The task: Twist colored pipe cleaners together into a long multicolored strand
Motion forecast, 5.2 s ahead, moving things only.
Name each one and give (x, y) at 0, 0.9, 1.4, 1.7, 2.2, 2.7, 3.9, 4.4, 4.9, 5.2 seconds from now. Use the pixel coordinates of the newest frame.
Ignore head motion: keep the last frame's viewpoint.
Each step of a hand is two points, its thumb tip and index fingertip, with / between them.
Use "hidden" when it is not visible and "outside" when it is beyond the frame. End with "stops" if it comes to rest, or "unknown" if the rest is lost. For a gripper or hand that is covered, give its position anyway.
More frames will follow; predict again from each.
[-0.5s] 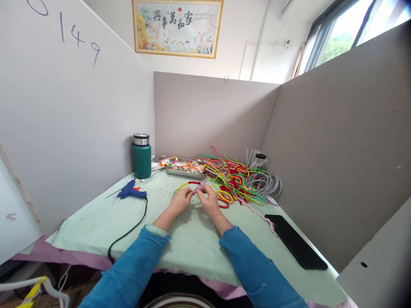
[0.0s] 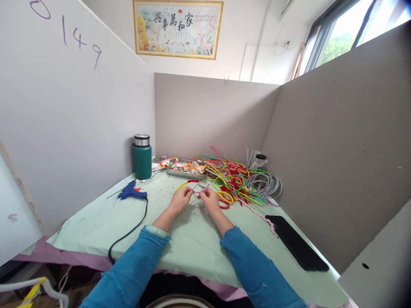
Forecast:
multicolored pipe cleaner hoop: (187, 185) (195, 189) (193, 189) (193, 190) (190, 193) (188, 190) (183, 184) (183, 186) stops
left hand: (192, 191)/(194, 194) (196, 193)/(193, 197) (196, 194)/(194, 196) (195, 195)/(194, 197) (197, 200)/(194, 202) (195, 197)/(193, 201) (190, 189)/(190, 191) (193, 194)/(192, 196) stops
right hand: (202, 192)/(200, 194) (200, 192)/(199, 194) (202, 191)/(202, 192) (207, 184)/(203, 191) (204, 188)/(203, 194) (195, 193)/(191, 194) (199, 195)/(196, 199) stops

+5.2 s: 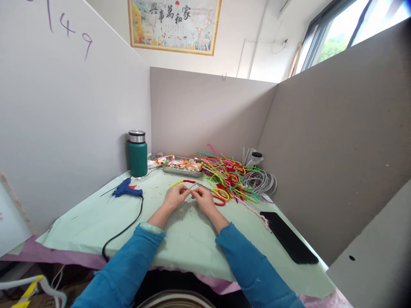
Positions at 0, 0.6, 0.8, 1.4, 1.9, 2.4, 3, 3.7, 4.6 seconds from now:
left hand: (190, 190)/(188, 193) (190, 194)/(189, 196) (191, 198)/(190, 201) (186, 191)/(187, 188) (189, 190)/(187, 190) (190, 193)/(188, 194) (192, 200)/(190, 205) (191, 194)/(191, 198) (190, 191)/(189, 193)

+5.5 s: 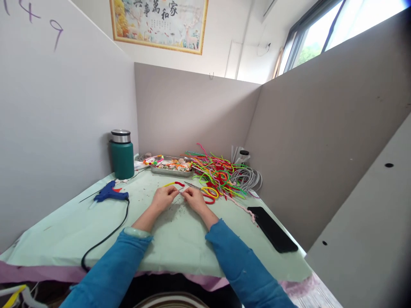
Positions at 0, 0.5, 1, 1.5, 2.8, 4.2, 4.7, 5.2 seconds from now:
multicolored pipe cleaner hoop: (173, 186) (172, 189) (169, 185) (167, 183) (167, 189) (167, 189) (165, 196) (165, 196)
bundle of gray hoops: (248, 179) (248, 179) (248, 179) (248, 179) (248, 179) (245, 172) (205, 187) (197, 187)
left hand: (179, 192)/(179, 195) (180, 198)/(180, 200) (177, 196)/(179, 198) (177, 190)/(177, 192) (178, 196)/(176, 196) (183, 200)/(180, 196) (199, 177)/(205, 182) (199, 184)/(200, 183)
right hand: (183, 193)/(183, 196) (186, 192)/(185, 194) (178, 196)/(177, 198) (182, 192)/(183, 195) (193, 186)/(191, 187) (239, 173)/(241, 172) (196, 195)/(196, 190) (204, 189)/(199, 193)

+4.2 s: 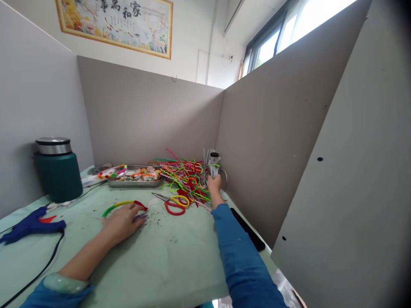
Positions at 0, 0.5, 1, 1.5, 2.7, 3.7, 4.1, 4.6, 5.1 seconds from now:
multicolored pipe cleaner hoop: (125, 207) (119, 216) stops
bundle of gray hoops: (216, 175) (169, 198) (156, 201) (156, 202) (157, 203) (161, 203) (162, 204) stops
light blue string: hidden (193, 216) hidden hidden hidden (181, 222) (182, 223) (184, 222) (188, 225)
left hand: (146, 217)/(144, 212) (164, 187)/(171, 192) (163, 196)/(164, 194) (162, 196)/(163, 196) (164, 197)/(165, 196) (165, 202)/(169, 195) (167, 203)/(168, 199) (168, 203)/(169, 201) (168, 204)/(167, 205)
right hand: (210, 176)/(213, 175) (162, 209)/(162, 203) (168, 201)/(163, 206) (163, 206)/(167, 211) (165, 205)/(171, 212) (168, 198)/(168, 197) (169, 198)/(171, 201) (170, 200)/(170, 198) (168, 198)/(169, 197)

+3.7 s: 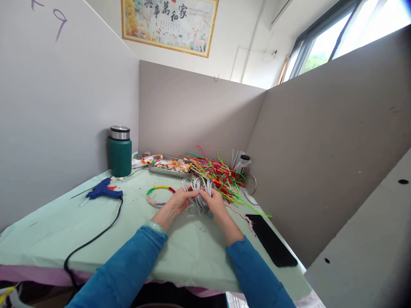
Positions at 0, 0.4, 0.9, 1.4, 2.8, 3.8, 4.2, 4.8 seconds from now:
bundle of gray hoops: (198, 193) (199, 194) (200, 195) (201, 195) (201, 196) (201, 194) (219, 194) (237, 182)
light blue string: (209, 215) (211, 215) (212, 215) (215, 219) (213, 217) (217, 217) (219, 217) (220, 219)
left hand: (200, 193)/(202, 187) (201, 194)/(201, 191) (201, 195)/(201, 193) (201, 195)/(199, 196) (204, 202)/(203, 195) (203, 211)/(205, 205) (209, 209)/(210, 193) (209, 204)/(209, 202)
right hand: (201, 190)/(200, 190) (202, 190)/(203, 193) (203, 193)/(202, 190) (201, 190)/(201, 190) (198, 191)/(197, 192) (187, 194)/(193, 195) (213, 186)/(214, 190) (236, 172)/(240, 175)

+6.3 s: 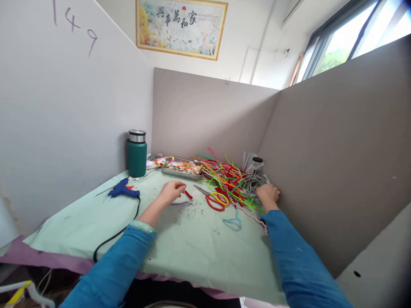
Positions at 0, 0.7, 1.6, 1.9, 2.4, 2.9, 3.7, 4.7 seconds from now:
multicolored pipe cleaner hoop: (179, 195) (174, 195) (184, 187) (189, 185) (186, 187) (186, 186) (187, 191) (186, 190)
left hand: (186, 187)/(186, 188) (174, 192)/(175, 192) (191, 197)/(194, 196) (193, 190)/(193, 192) (191, 192)/(192, 195) (191, 193)/(192, 191) (193, 198)/(191, 199) (195, 200)/(197, 201)
right hand: (261, 190)/(271, 187) (184, 204)/(183, 198) (198, 191)/(196, 191) (197, 189)/(196, 190) (195, 192)/(195, 196) (196, 191)/(197, 196) (196, 197)/(198, 198) (198, 194)/(196, 197)

